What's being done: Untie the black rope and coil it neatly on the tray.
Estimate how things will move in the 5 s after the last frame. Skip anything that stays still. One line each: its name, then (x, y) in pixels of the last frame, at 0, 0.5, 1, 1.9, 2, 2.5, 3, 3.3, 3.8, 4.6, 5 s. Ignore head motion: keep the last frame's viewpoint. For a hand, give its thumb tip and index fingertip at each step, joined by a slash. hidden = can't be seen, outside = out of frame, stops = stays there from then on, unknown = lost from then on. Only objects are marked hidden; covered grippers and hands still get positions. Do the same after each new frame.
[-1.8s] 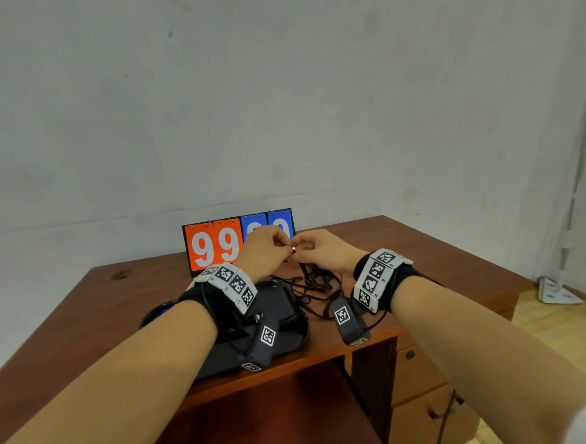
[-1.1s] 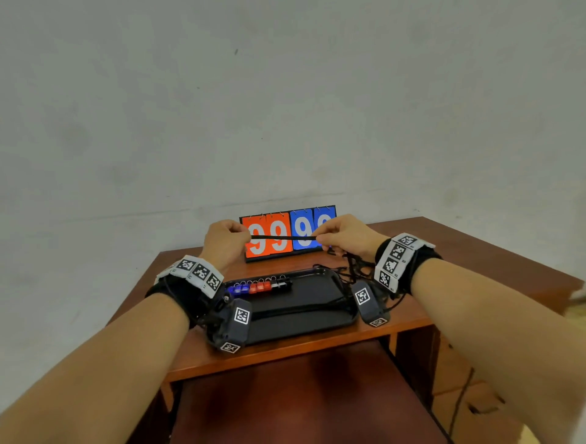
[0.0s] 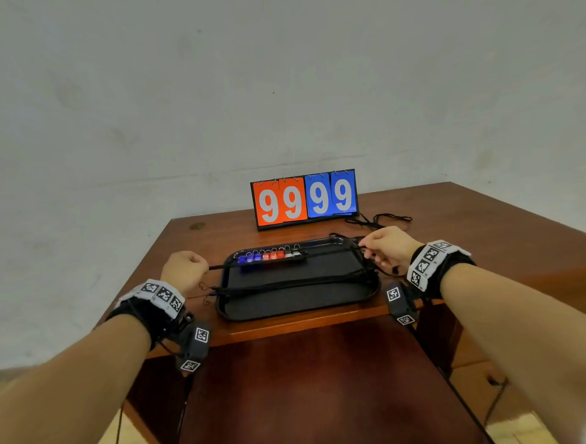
black rope: (286, 257) (292, 277) (291, 280) hidden hidden hidden hidden hidden hidden hidden hidden
black rope: hidden hidden hidden hidden hidden hidden (389, 247) (394, 239) (398, 230) (397, 210) (387, 207)
left hand: (203, 268)/(208, 268) (210, 278)/(217, 282) (212, 282)/(218, 286) (319, 250)/(326, 250) (333, 249)/(340, 250) (368, 244)/(377, 247) (372, 242)/(378, 243) (376, 240)/(380, 230) (389, 225)/(391, 225) (351, 199)/(355, 195) (329, 199)/(333, 196)
right hand: (367, 244)/(360, 247) (363, 260)/(361, 261) (362, 262)/(360, 263) (427, 245)/(421, 242) (431, 244)/(424, 242) (402, 249)/(394, 249) (401, 248)/(399, 251) (400, 237)/(392, 234) (409, 219)/(399, 214) (409, 214)/(401, 213) (428, 213)/(421, 212)

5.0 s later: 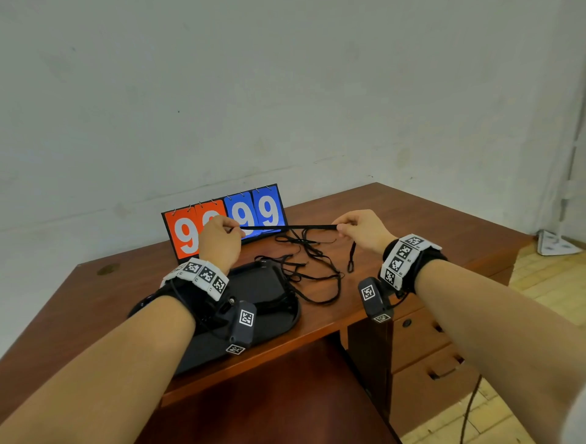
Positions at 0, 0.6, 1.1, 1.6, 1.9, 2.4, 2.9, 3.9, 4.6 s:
black rope: (298, 227) (282, 231) (244, 243) (188, 284) (183, 307) (201, 327) (202, 328) (208, 328) (217, 326)
left hand: (234, 226)/(238, 223) (209, 235)/(211, 230) (148, 253)/(151, 250) (74, 310)/(79, 312) (71, 338)/(76, 338) (100, 353)/(102, 354) (108, 357)/(103, 351) (134, 353)/(135, 352) (150, 337)/(148, 327)
right hand: (340, 226)/(333, 226) (353, 226)/(347, 226) (337, 228)/(330, 232) (292, 256)/(287, 258) (282, 272)/(279, 276) (296, 289)/(292, 294) (284, 300)/(284, 291) (283, 303)/(276, 301) (278, 296)/(274, 286)

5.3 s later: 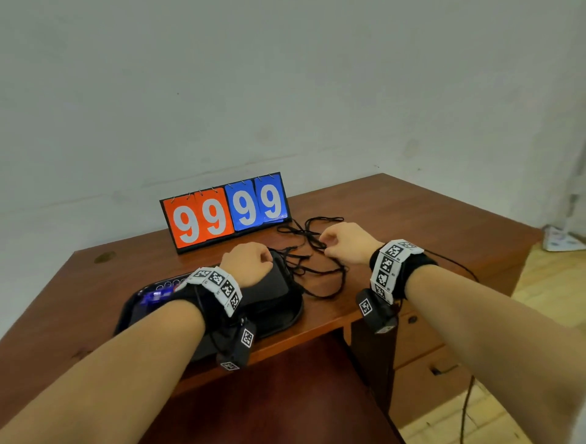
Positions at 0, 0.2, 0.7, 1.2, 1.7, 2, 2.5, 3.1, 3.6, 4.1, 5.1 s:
black rope: (325, 295) (325, 295) (325, 295) (329, 269) (306, 242) (303, 234) (312, 206) (261, 212) (187, 253) (180, 319) (200, 324)
left hand: (271, 263)/(272, 263) (279, 250)/(287, 250) (296, 249)/(300, 254) (299, 230)/(304, 231) (309, 202)/(310, 195) (306, 190)/(305, 184) (253, 203)/(251, 204) (178, 211)/(177, 213) (91, 256)/(83, 259) (80, 323)/(85, 325) (101, 346)/(107, 352)
right hand: (327, 248)/(321, 238) (323, 241)/(317, 233) (323, 241)/(317, 232) (326, 239)/(321, 230) (307, 221)/(301, 210) (299, 207)/(292, 193) (320, 206)/(313, 206) (326, 204)/(319, 207) (303, 228)/(294, 231) (294, 281)/(285, 283) (290, 289)/(286, 290)

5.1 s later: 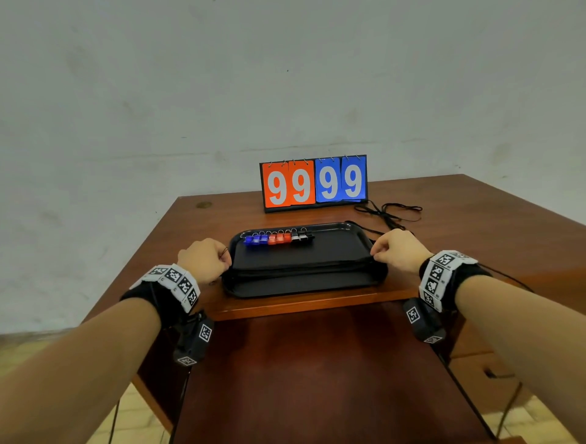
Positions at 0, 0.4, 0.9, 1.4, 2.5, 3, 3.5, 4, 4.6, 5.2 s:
black rope: hidden hidden hidden hidden (398, 221) (405, 224) (399, 223) (431, 222) (378, 186) (304, 214)
left hand: (223, 264)/(227, 269) (221, 266)/(227, 271) (240, 252)/(240, 255) (319, 231)/(319, 236) (392, 238)/(392, 233) (394, 223)/(399, 228) (407, 195)/(408, 194) (375, 176)/(383, 173) (286, 168)/(296, 171) (211, 207)/(219, 209)
right hand: (376, 255)/(371, 255) (374, 257)/(368, 257) (377, 251)/(372, 251) (420, 236)/(412, 231) (422, 220)/(416, 212) (423, 225)/(417, 216) (405, 200)/(402, 188) (404, 188)/(396, 187) (406, 188)/(398, 187) (400, 212)/(388, 213)

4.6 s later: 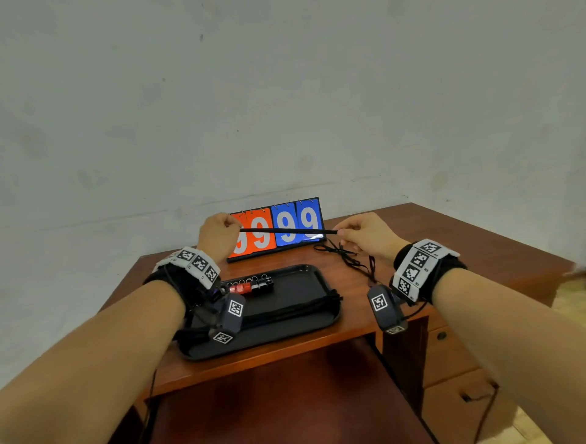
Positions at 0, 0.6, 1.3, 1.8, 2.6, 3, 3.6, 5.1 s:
black rope: (316, 233) (250, 267) (256, 312) (258, 317) (257, 317) (264, 316) hidden hidden
black rope: hidden hidden hidden hidden hidden hidden (343, 251) (354, 258)
left hand: (232, 225)/(241, 226) (159, 271)/(168, 272) (173, 320)/(179, 321) (176, 326)/(188, 328) (184, 333)/(185, 332) (199, 311)/(206, 309) (304, 275)/(309, 275) (350, 249)/(355, 253)
right hand: (341, 231)/(335, 231) (339, 254)/(328, 256) (333, 287)/(328, 289) (331, 291)/(326, 294) (328, 289)/(326, 293) (339, 282)/(335, 285) (389, 266)/(382, 265) (377, 255)/(377, 248)

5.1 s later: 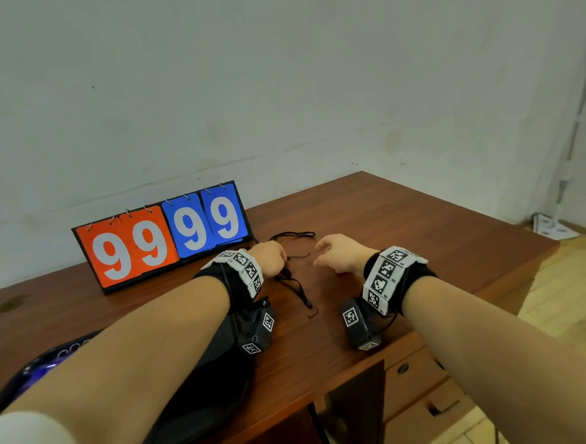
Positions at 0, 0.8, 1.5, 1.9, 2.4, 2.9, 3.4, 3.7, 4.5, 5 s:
black rope: (282, 270) (281, 269) (286, 270) (305, 274) (301, 254) (216, 260) (49, 353) (15, 405) (64, 429) (76, 436)
left hand: (278, 256)/(287, 257) (289, 229)/(294, 225) (284, 212)/(283, 210) (274, 223)/(271, 220) (228, 218)/(226, 215) (105, 250)/(105, 247) outside outside outside outside
right hand: (313, 261)/(315, 248) (317, 264)/(317, 251) (287, 230)/(275, 221) (276, 228)/(269, 223) (266, 226)/(265, 230) (252, 249)/(253, 250) (230, 311)/(229, 317) (226, 326)/(218, 324) (220, 344)/(213, 345) (223, 349)/(219, 352)

